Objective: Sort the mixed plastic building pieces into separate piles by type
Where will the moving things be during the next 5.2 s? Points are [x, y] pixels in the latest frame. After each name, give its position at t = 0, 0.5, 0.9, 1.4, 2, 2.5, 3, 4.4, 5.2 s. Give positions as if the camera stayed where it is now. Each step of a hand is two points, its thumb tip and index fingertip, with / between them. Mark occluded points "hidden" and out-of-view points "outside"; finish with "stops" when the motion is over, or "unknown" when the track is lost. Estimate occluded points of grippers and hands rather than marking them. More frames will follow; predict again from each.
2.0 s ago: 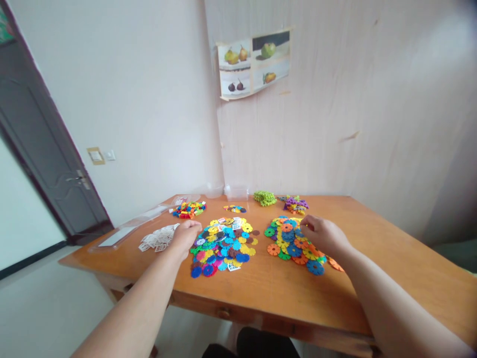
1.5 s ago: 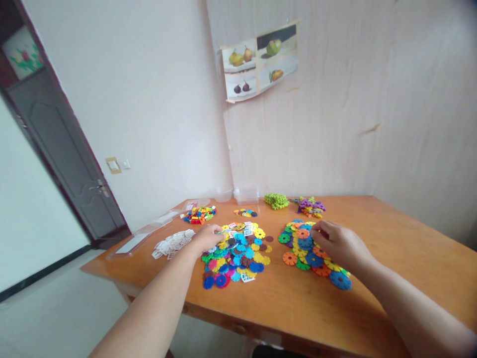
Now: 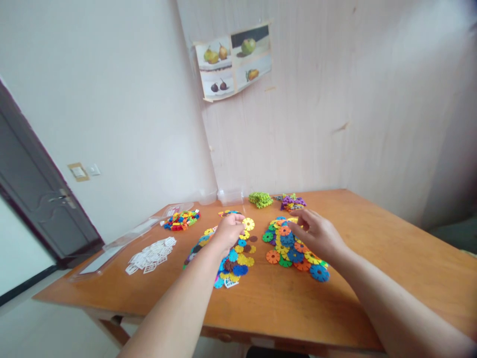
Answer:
yellow flower-shaped disc: [248, 224] [279, 225] [298, 228] [300, 227] hidden hidden hidden hidden hidden
yellow flower-shaped disc: hidden hidden hidden hidden hidden hidden [239, 227] [269, 227] [296, 221]
left hand: [247, 226]/[246, 219] [277, 230]/[273, 222] [242, 221]/[240, 216] [200, 230]/[202, 228] [201, 237]/[202, 236] [220, 228]/[222, 227] [249, 238]/[246, 232] [266, 222]/[265, 221] [244, 218]/[243, 219]
right hand: [292, 225]/[291, 217] [289, 231]/[290, 221] [297, 232]/[300, 224] [293, 229]/[293, 221] [263, 258]/[262, 241] [269, 250]/[271, 239] [272, 249]/[271, 239] [271, 240]/[270, 221] [294, 225]/[294, 215]

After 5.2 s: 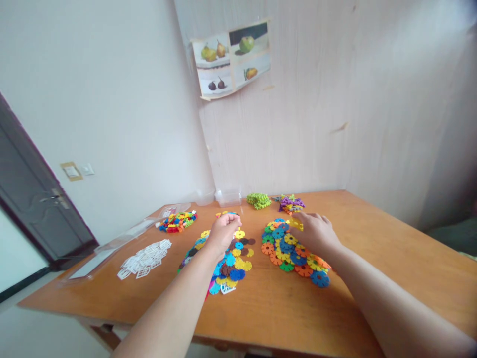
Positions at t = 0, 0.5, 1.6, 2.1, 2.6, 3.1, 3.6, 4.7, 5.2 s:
white lattice piece: hidden [219, 232] [209, 228] [159, 243] [160, 249] hidden hidden hidden hidden
white lattice fence piece: [229, 233] [229, 233] [229, 233] [229, 233] [229, 233] [229, 233] [230, 229] [193, 227] [151, 249]
left hand: [241, 221]/[241, 221] [215, 225]/[215, 225] [207, 225]/[207, 229] [160, 239]/[158, 244] unknown
right hand: [293, 227]/[292, 217] [293, 227]/[293, 219] [278, 235]/[276, 231] stops

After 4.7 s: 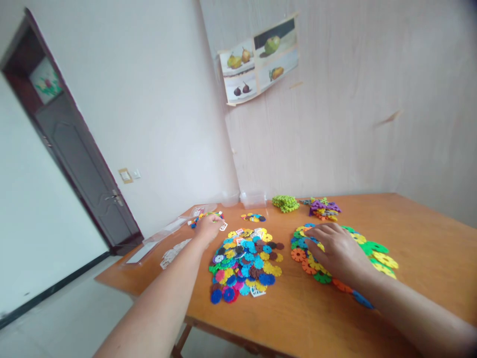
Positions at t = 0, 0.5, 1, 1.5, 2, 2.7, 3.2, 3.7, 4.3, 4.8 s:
white lattice fence piece: [222, 226] [186, 244] hidden hidden hidden hidden hidden hidden hidden hidden
left hand: [222, 222]/[221, 225] [192, 237]/[188, 243] [226, 232]/[227, 231] [239, 245]/[238, 241] [228, 235]/[228, 235] unknown

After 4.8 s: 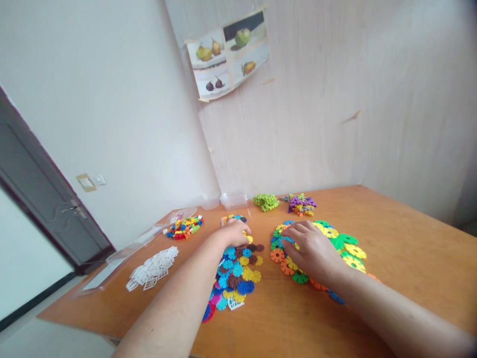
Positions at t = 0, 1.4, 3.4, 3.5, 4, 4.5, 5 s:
white lattice piece: hidden hidden hidden hidden [238, 227] [236, 224] [209, 230]
left hand: [249, 244]/[251, 237] [252, 231]/[246, 231] unknown
right hand: [285, 241]/[283, 240] [304, 217]/[299, 216] [303, 218]/[300, 218] [304, 218]/[300, 218] [299, 223]/[296, 223] [287, 236]/[285, 237] [288, 237]/[285, 237]

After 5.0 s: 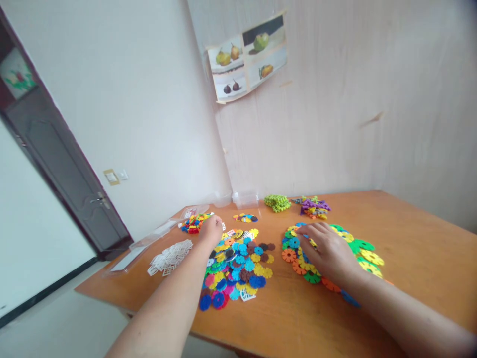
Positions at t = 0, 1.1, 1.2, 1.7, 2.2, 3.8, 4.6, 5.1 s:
white lattice piece: [221, 226] [167, 254] [175, 251] hidden hidden hidden hidden hidden
white lattice piece: [248, 236] [248, 236] [248, 236] [248, 236] [249, 234] [169, 247] hidden hidden
left hand: [218, 223]/[221, 225] [164, 250]/[167, 252] [171, 242]/[174, 245] [232, 232]/[234, 231] [250, 235]/[247, 234] [167, 248]/[168, 245] [186, 237]/[187, 238] [228, 236]/[226, 238]

